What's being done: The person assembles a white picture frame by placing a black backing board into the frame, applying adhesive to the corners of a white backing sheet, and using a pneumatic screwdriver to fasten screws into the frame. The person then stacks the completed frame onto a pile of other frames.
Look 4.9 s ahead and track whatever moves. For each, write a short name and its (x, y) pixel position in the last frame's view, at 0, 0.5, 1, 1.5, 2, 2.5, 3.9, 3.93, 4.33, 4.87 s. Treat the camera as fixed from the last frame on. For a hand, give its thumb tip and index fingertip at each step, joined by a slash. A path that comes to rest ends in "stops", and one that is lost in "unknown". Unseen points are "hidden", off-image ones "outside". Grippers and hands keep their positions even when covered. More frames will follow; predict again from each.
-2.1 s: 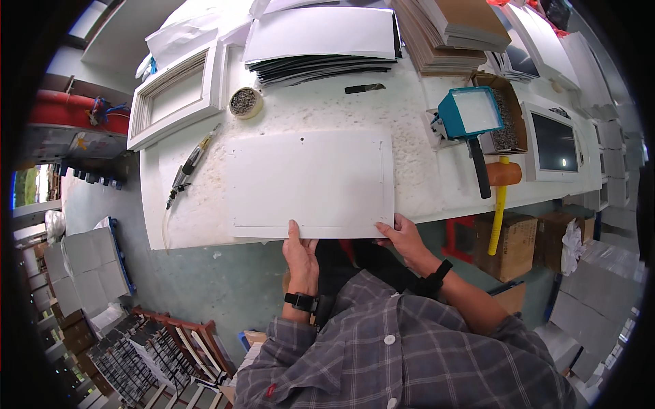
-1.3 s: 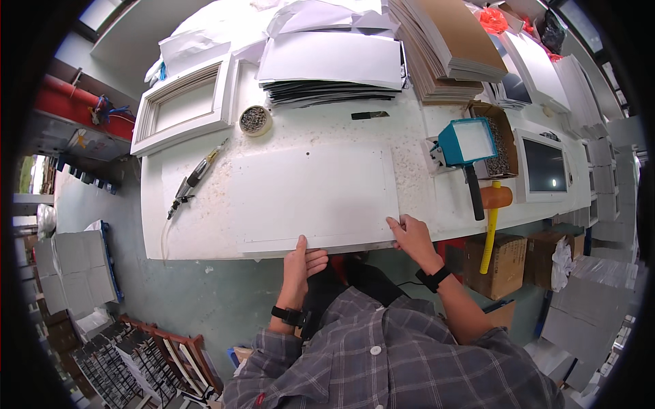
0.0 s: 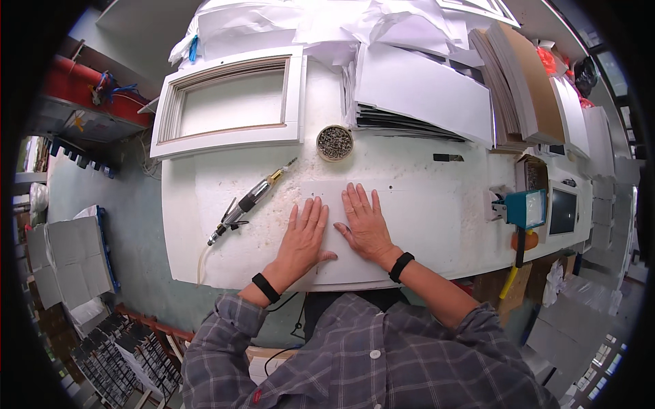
pneumatic screwdriver: (251, 200) (251, 200) (251, 200) (251, 200) (246, 204) (215, 195) (433, 222) (432, 224) (460, 204) (446, 206)
translucent air hose: (201, 266) (201, 266) (201, 266) (201, 266) (190, 276) (133, 276) (246, 193) (254, 205) (262, 336) (205, 261)
left hand: (333, 257)/(324, 207) (328, 260)/(320, 208) (329, 260)/(320, 208) (283, 231)/(264, 197) (213, 247)/(207, 237) (239, 302)/(233, 289) (341, 331)/(337, 326) (340, 332)/(337, 326) (297, 313)/(305, 314) (266, 303)/(267, 297)
right hand: (337, 225)/(344, 192) (422, 210)/(442, 186) (434, 219)/(449, 194) (440, 212)/(450, 186) (260, 212)/(236, 189) (222, 195)/(197, 181) (433, 198)/(424, 184) (431, 198)/(423, 184) (444, 192)/(438, 172) (429, 212)/(426, 197)

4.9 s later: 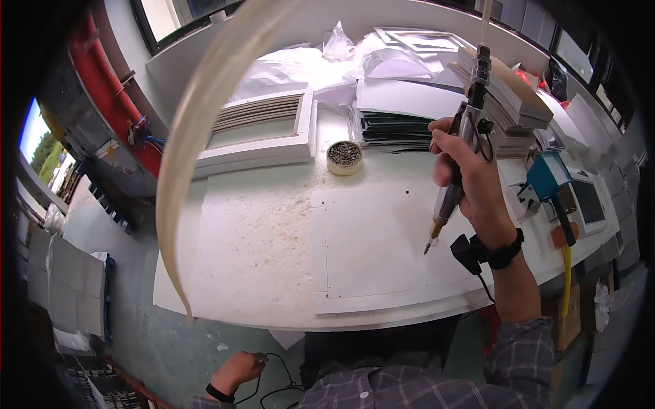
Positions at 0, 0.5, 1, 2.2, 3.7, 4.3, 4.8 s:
pneumatic screwdriver: (462, 153) (423, 179) (425, 179) (537, 179) (530, 191) (553, 203) (560, 219)
translucent air hose: (189, 128) (146, 201) (47, 151) (356, 49) (380, 73) (484, 110) (499, 114)
handful of small screws: hidden hidden hidden (343, 155) (386, 225) (392, 218) (392, 218)
small metal screw: hidden hidden hidden hidden hidden (433, 279) (473, 277)
left hand: (264, 368)/(267, 363) (182, 310)/(174, 311) (86, 237)/(86, 240) (341, 162)/(348, 150) (379, 216)/(381, 211) (424, 282)/(423, 278) (465, 277)/(459, 273)
right hand: (440, 134)/(433, 131) (389, 156)/(383, 148) (387, 174)/(381, 166) (538, 152)/(531, 147) (527, 165)/(519, 158) (557, 178)/(547, 168) (571, 198)/(560, 185)

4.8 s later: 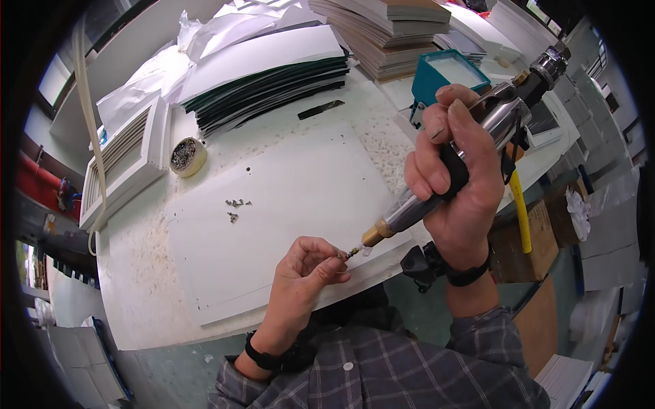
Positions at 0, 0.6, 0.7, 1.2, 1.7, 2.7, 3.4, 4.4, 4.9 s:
pneumatic screwdriver: (466, 148) (452, 143) (451, 143) (480, 142) (463, 148) (436, 154) (436, 133) (393, 101) (385, 104)
translucent air hose: (87, 107) (94, 115) (91, 119) (80, 158) (91, 180) (83, 197) (69, 155) (64, 146) (69, 145)
small metal screw: (346, 257) (343, 253) (343, 252) (368, 238) (382, 229) stops
left hand: (337, 258)/(331, 252) (338, 255)/(334, 248) (338, 255)/(333, 247) (359, 244)/(355, 232) (372, 237)/(377, 220) (368, 236)/(375, 216) (222, 219)/(224, 211) (284, 233)/(278, 224) (292, 231)/(284, 218)
right hand: (467, 108)/(440, 90) (453, 102)/(425, 85) (451, 103)/(423, 85) (477, 99)/(447, 82) (407, 139)/(404, 123) (374, 165)/(380, 161) (412, 94)/(391, 78) (392, 48)/(353, 38) (380, 56)/(346, 46)

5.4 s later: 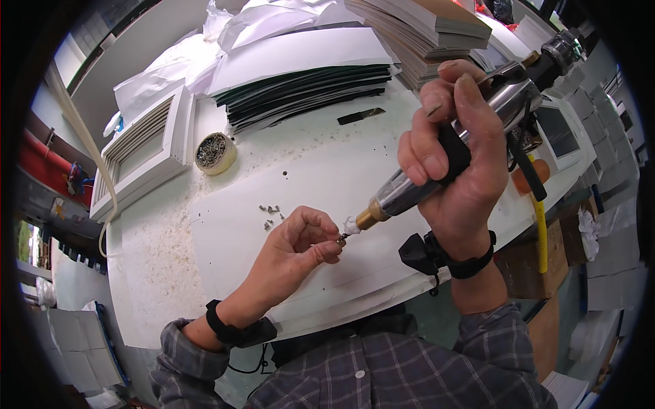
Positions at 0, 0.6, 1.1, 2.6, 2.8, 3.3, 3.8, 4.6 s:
pneumatic screwdriver: (471, 133) (460, 88) (414, 54) (440, 69) (427, 99) (386, 136) (236, 261) (169, 275)
translucent air hose: (84, 133) (82, 130) (115, 85) (87, 115) (89, 133) (88, 163) (81, 226) (72, 261)
small metal screw: (340, 241) (359, 193) (383, 141) (368, 151) (368, 151) hidden hidden hidden
small metal screw: hidden hidden hidden hidden hidden (276, 199) (261, 299) (271, 294)
left hand: (337, 244)/(330, 230) (353, 197)/(352, 183) (363, 151)/(367, 137) (257, 200)/(263, 184) (251, 217)/(255, 204) (252, 212)/(252, 205) (223, 313)/(227, 312) (227, 315)/(232, 311)
right hand: (474, 83)/(435, 63) (455, 39)/(426, 28) (375, 41)/(372, 45) (410, 34)/(396, 33) (407, 59)/(383, 57) (370, 83)/(342, 79) (219, 197)/(203, 206) (143, 231)/(141, 236)

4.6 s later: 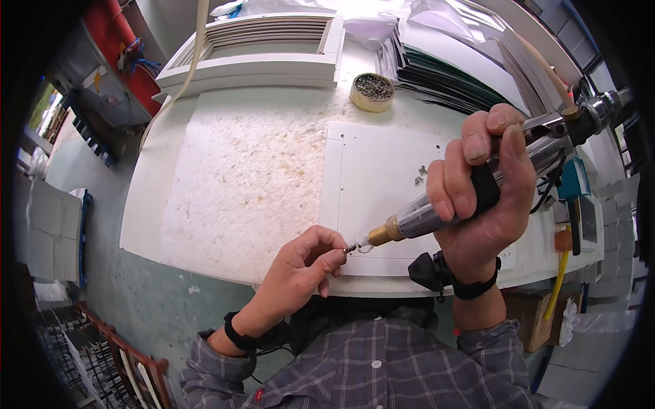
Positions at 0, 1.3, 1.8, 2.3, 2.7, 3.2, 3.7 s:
pneumatic screwdriver: (496, 174) (434, 170) (561, 150) (559, 152) (551, 148) (501, 87) (484, 79)
translucent air hose: (194, 61) (47, 207) outside outside outside outside outside
small metal screw: hidden hidden hidden (417, 168) (384, 175) (351, 184) (350, 170)
left hand: (342, 253)/(345, 250) (332, 248)/(339, 233) (399, 170)/(404, 159) (414, 170)/(415, 167) (379, 175)/(378, 169) (348, 172)/(345, 174) (342, 168)/(342, 161)
right hand: (520, 128)/(490, 123) (356, 178)/(361, 169) (558, 117)/(542, 112) (553, 125)/(540, 119) (556, 118)/(537, 110) (511, 48)/(485, 42) (498, 45)/(478, 48)

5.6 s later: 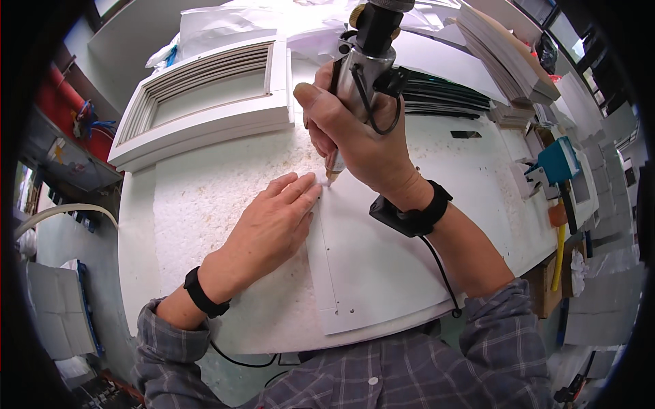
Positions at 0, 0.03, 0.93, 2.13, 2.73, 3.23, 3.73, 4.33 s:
pneumatic screwdriver: (356, 87) (354, 88) (571, 184) (572, 237) (569, 238) (552, 248) (536, 239) (574, 241)
translucent air hose: (70, 208) (70, 208) (176, 42) (481, 143) (523, 259) (420, 375) outside hidden
small metal screw: (329, 185) (328, 186) hidden (360, 196) stops
small metal screw: hidden hidden (398, 203) (433, 285) (473, 287) (469, 287) (496, 306) hidden
left hand: (304, 213)/(316, 186) (303, 213)/(316, 186) (386, 208)/(391, 202) (430, 287)/(424, 277) (433, 285)/(439, 274) (431, 282)/(443, 270) (431, 278)/(440, 255) (493, 284)/(487, 279)
right hand: (296, 100)/(313, 106) (296, 99)/(311, 106) (573, 153)/(555, 139) (583, 213)/(571, 202) (552, 236)/(542, 215) (521, 252)/(523, 232) (509, 250)/(505, 242) (582, 222)/(566, 219)

